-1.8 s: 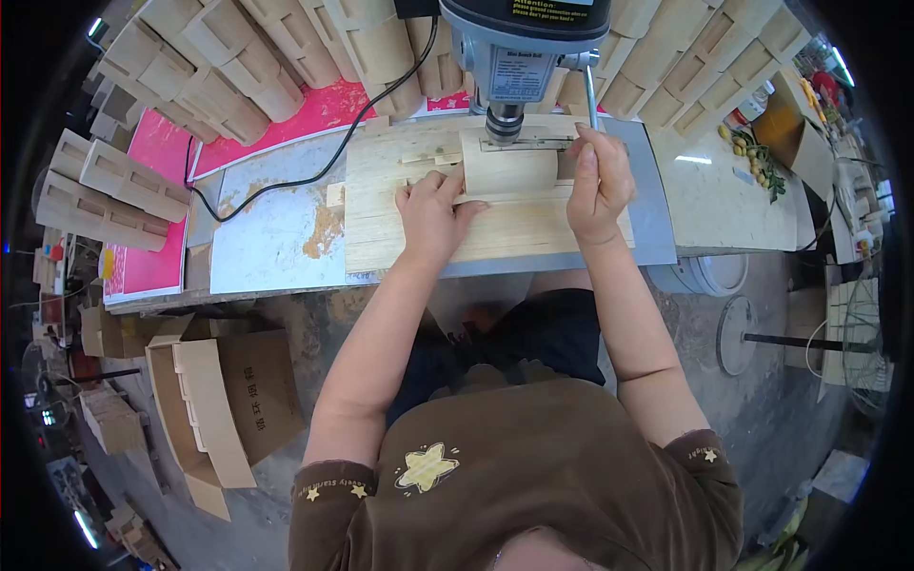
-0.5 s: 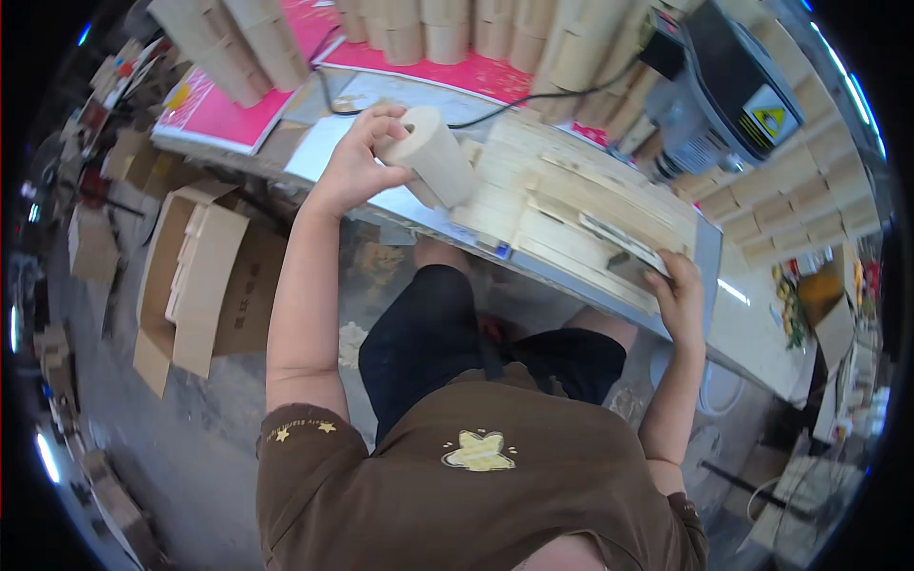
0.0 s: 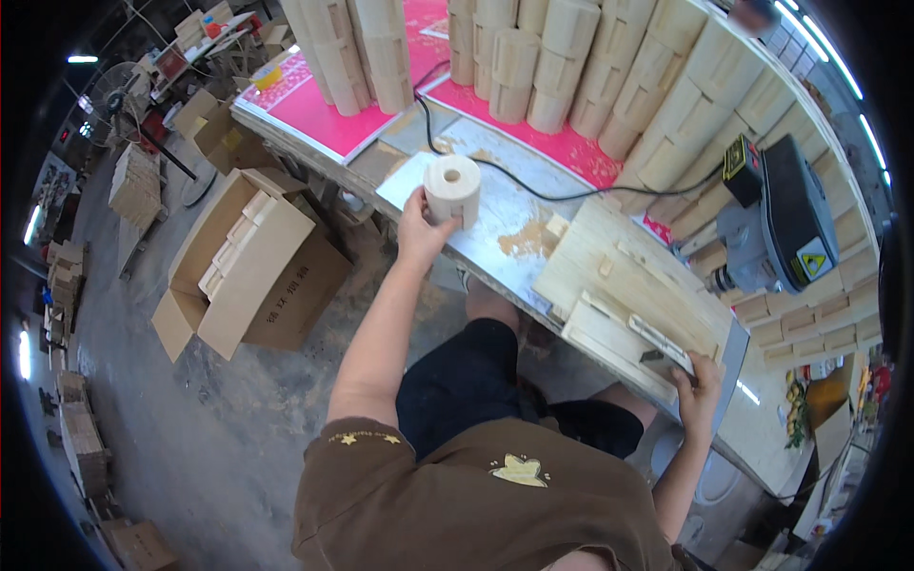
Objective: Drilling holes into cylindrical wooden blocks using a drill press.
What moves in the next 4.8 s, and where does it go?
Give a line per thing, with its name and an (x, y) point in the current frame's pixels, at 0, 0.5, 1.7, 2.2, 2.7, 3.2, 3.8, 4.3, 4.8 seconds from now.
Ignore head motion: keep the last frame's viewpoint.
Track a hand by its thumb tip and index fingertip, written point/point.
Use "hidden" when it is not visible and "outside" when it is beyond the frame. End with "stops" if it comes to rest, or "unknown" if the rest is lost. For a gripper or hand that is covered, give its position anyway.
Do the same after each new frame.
slotted cylindrical wooden block: (451, 190) outside outside stops
slotted cylindrical wooden block: (570, 26) (570, 26) (570, 26) (574, 24) (628, 89) (601, 312) (616, 312) (631, 323) (662, 313)
wooden jig with metal guide: (650, 354) (649, 361) (644, 366) (641, 358) (635, 358) (658, 348) (665, 353) (664, 352) (691, 344)
left hand: (458, 220)/(429, 187) outside (529, 74)/(493, 39) (593, 47)/(541, 3) (630, 120)/(605, 53) (589, 331)/(623, 288) (621, 324)/(651, 274) (604, 345)/(600, 293) (618, 338)/(633, 290)
right hand: (677, 375)/(687, 358) (676, 381)/(687, 367) (671, 393)/(683, 374) (668, 390)/(681, 369) (664, 388)/(678, 367) (684, 364)/(695, 345) (682, 365)/(695, 347) (675, 364)/(704, 348) (688, 342)/(714, 332)

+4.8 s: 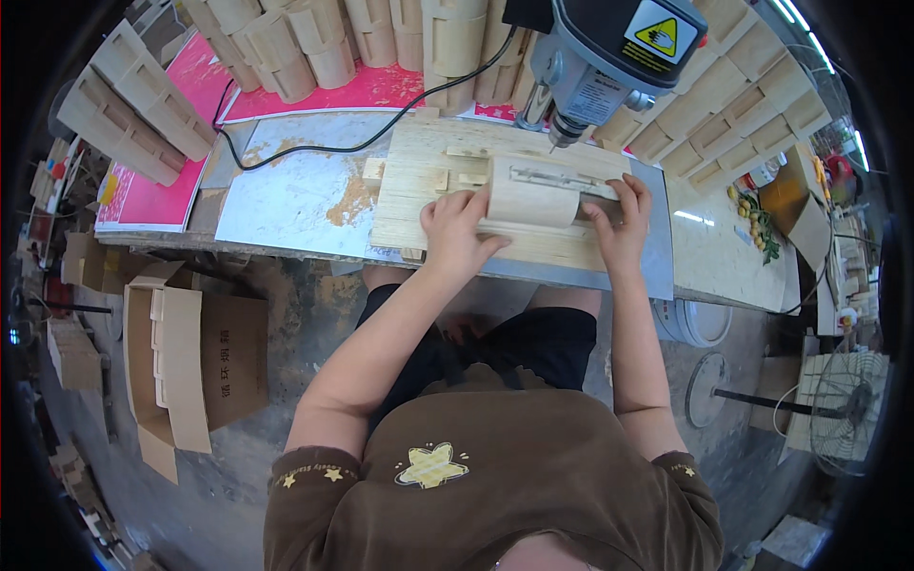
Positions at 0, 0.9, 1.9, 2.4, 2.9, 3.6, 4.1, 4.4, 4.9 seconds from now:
slotted cylindrical wooden block: (533, 193) (519, 170) (518, 171) (553, 174) (548, 173) (546, 173) (421, 233) (416, 225) (466, 243)
wooden jig with metal guide: (586, 208) (582, 187) (581, 186) (611, 191) (599, 184) (605, 190) (551, 230) (532, 252) (542, 247)
drill press feed lever with red knob: (697, 46) (689, 62) (664, 112) (674, 105) (637, 131) (687, 46) stops
left hand: (500, 242)/(485, 187) (488, 211)/(478, 165) (492, 211)/(482, 166) (512, 211)/(505, 167) (513, 210)/(507, 165) (523, 204)/(511, 174) (393, 247)/(379, 229) (390, 205)/(378, 229) (438, 222)/(428, 248)
right hand: (584, 207)/(607, 183) (690, 30)/(692, 19) (697, 106)/(688, 105) (701, 82)/(690, 92) (627, 173)/(624, 154) (643, 123)/(641, 103) (587, 234)/(592, 211) (571, 247)/(578, 223) (571, 249)/(580, 224)

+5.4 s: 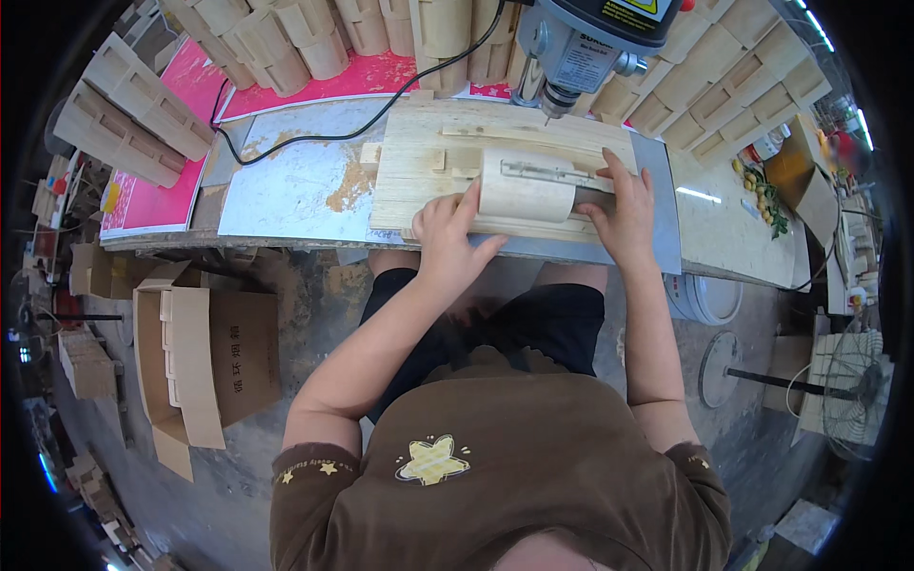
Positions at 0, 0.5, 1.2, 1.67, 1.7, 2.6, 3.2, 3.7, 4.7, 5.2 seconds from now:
slotted cylindrical wooden block: (527, 186) (515, 144) (515, 146) (515, 145) (515, 145) (543, 150) (543, 149) (548, 149) (433, 219) (474, 191)
wooden jig with metal guide: (586, 197) (573, 155) (581, 159) (580, 160) (579, 160) (603, 164) (596, 161) (610, 165) (539, 221) (553, 203)
drill press feed lever with red knob: (678, 13) (678, 13) (665, 70) (639, 101) (636, 103) (664, 65) (630, 100) (666, 35) hidden hidden
left hand: (499, 242)/(480, 181) (486, 188)/(471, 142) (485, 188)/(475, 143) (484, 188)/(475, 142) (483, 187)/(474, 142) (512, 190)/(506, 146) (511, 190)/(505, 147) (517, 188)/(508, 148) (407, 197)/(397, 224) (462, 221)/(438, 194)
right hand: (584, 207)/(603, 151) (571, 159)/(593, 103) (692, 52)/(693, 51) (627, 144)/(626, 127) (622, 143)/(622, 125) (691, 34)/(688, 52) (621, 140)/(619, 121) outside (569, 217)/(576, 192) (582, 209)/(588, 180)

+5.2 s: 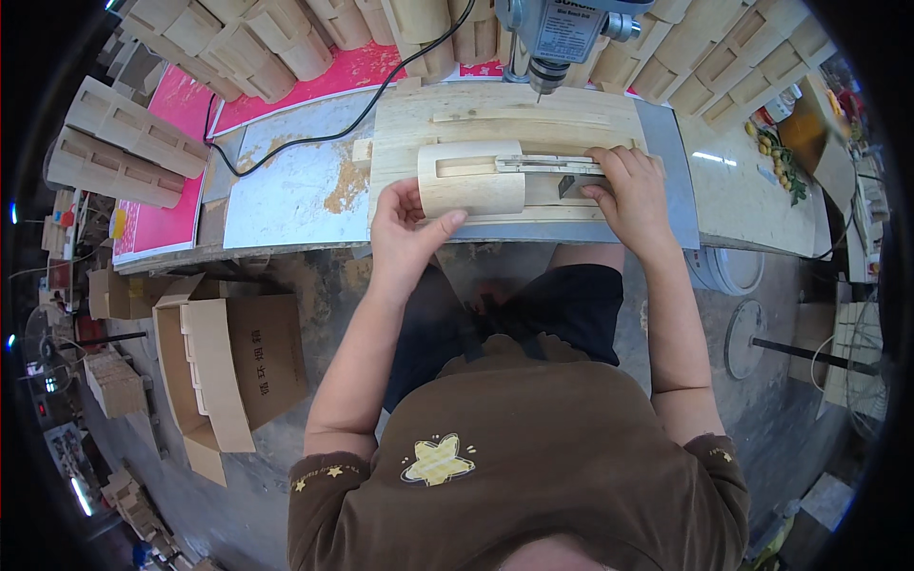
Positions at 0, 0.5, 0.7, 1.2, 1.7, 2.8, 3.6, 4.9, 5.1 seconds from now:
slotted cylindrical wooden block: (471, 178) (521, 172) (527, 160) (508, 123) (513, 125) (528, 125) (545, 125) (378, 186) (324, 213)
wooden jig with metal guide: (557, 183) (584, 174) (588, 166) (571, 131) (584, 135) (598, 135) (602, 133) (554, 178) (529, 195)
drill press feed lever with red knob: hidden hidden hidden outside outside (666, 5) (631, 67) hidden hidden
left hand: (461, 211)/(434, 185) (496, 232)/(476, 180) (495, 211)/(479, 164) (479, 173)/(470, 127) (476, 171)/(471, 139) (487, 173)/(481, 133) (507, 171)/(502, 127) (359, 204)/(349, 197) (293, 210)/(301, 225)
right hand: (589, 187)/(592, 155) (587, 182)/(583, 140) (591, 174)/(588, 128) (575, 132)/(583, 69) outside outside (622, 114)/(617, 99) (607, 174)/(604, 156) (581, 190)/(581, 165)

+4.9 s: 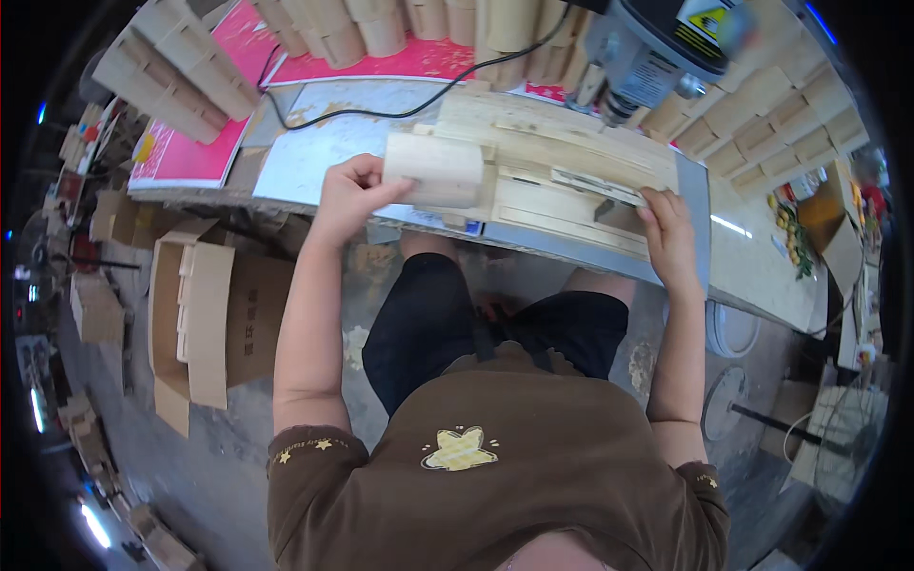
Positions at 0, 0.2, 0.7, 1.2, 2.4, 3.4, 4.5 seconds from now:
slotted cylindrical wooden block: (434, 171) (382, 181) (284, 179) (252, 158) (213, 127) stops
slotted cylindrical wooden block: (323, 14) (323, 14) (323, 14) (323, 14) (318, 8) (490, 198) (546, 201)
wooden jig with metal guide: (590, 204) (565, 214) (573, 222) (581, 225) (580, 229) (591, 212) (605, 213)
left hand: (408, 184)/(398, 176) (344, 173)/(346, 191) (301, 191)/(273, 179) (268, 172)/(242, 171) (343, 15)/(295, 9) (469, 181)/(489, 165) (501, 192)/(486, 160)
right hand: (638, 210)/(638, 194) (613, 219)/(617, 197) (612, 228)/(623, 201) (615, 231)/(628, 203) (611, 248)/(627, 216) (625, 217)/(637, 191) (615, 222)/(632, 192)

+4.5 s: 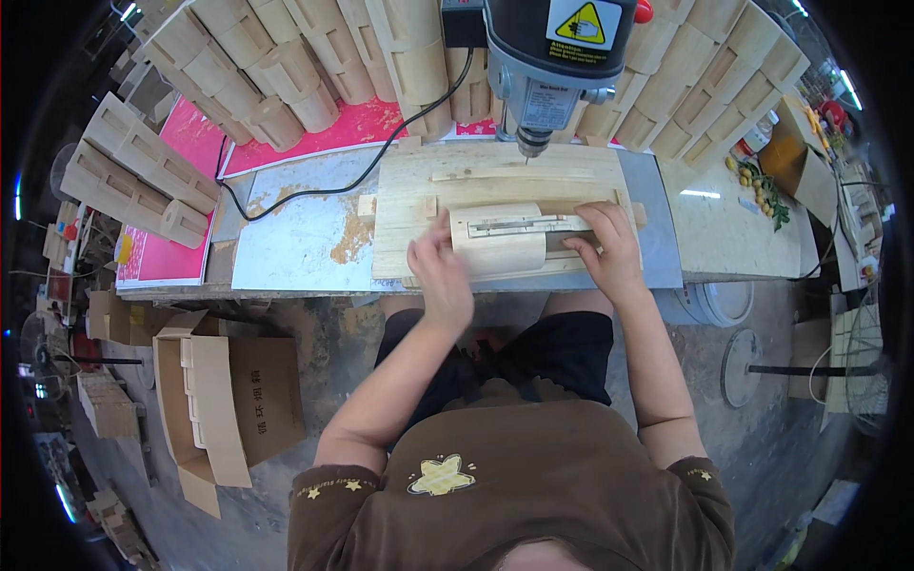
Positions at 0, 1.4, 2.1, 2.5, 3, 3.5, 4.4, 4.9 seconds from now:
slotted cylindrical wooden block: (497, 241) (502, 192) (500, 189) (533, 187) (530, 188) (528, 189) (412, 239) (459, 258)
wooden jig with metal guide: (558, 237) (569, 192) (566, 192) (595, 192) (583, 190) (590, 192) (556, 235) (531, 254)
drill press feed lever with red knob: (637, 20) (639, 86) (612, 128) (628, 35) (609, 126) (626, 89) (637, 20) (637, 20)
left hand: (452, 244)/(433, 215) (475, 228)/(466, 199) (475, 227)/(464, 203) (506, 225)/(493, 200) (505, 225)/(494, 201) (502, 230)/(491, 191) (390, 258)/(377, 249) (431, 243)/(427, 265)
right hand: (571, 242)/(579, 209) (654, 54)/(657, 68) (615, 157)/(612, 149) outside/(632, 5) (611, 167)/(604, 157) (646, 57)/(645, 74) (589, 229)/(590, 206) (559, 247)/(558, 221)

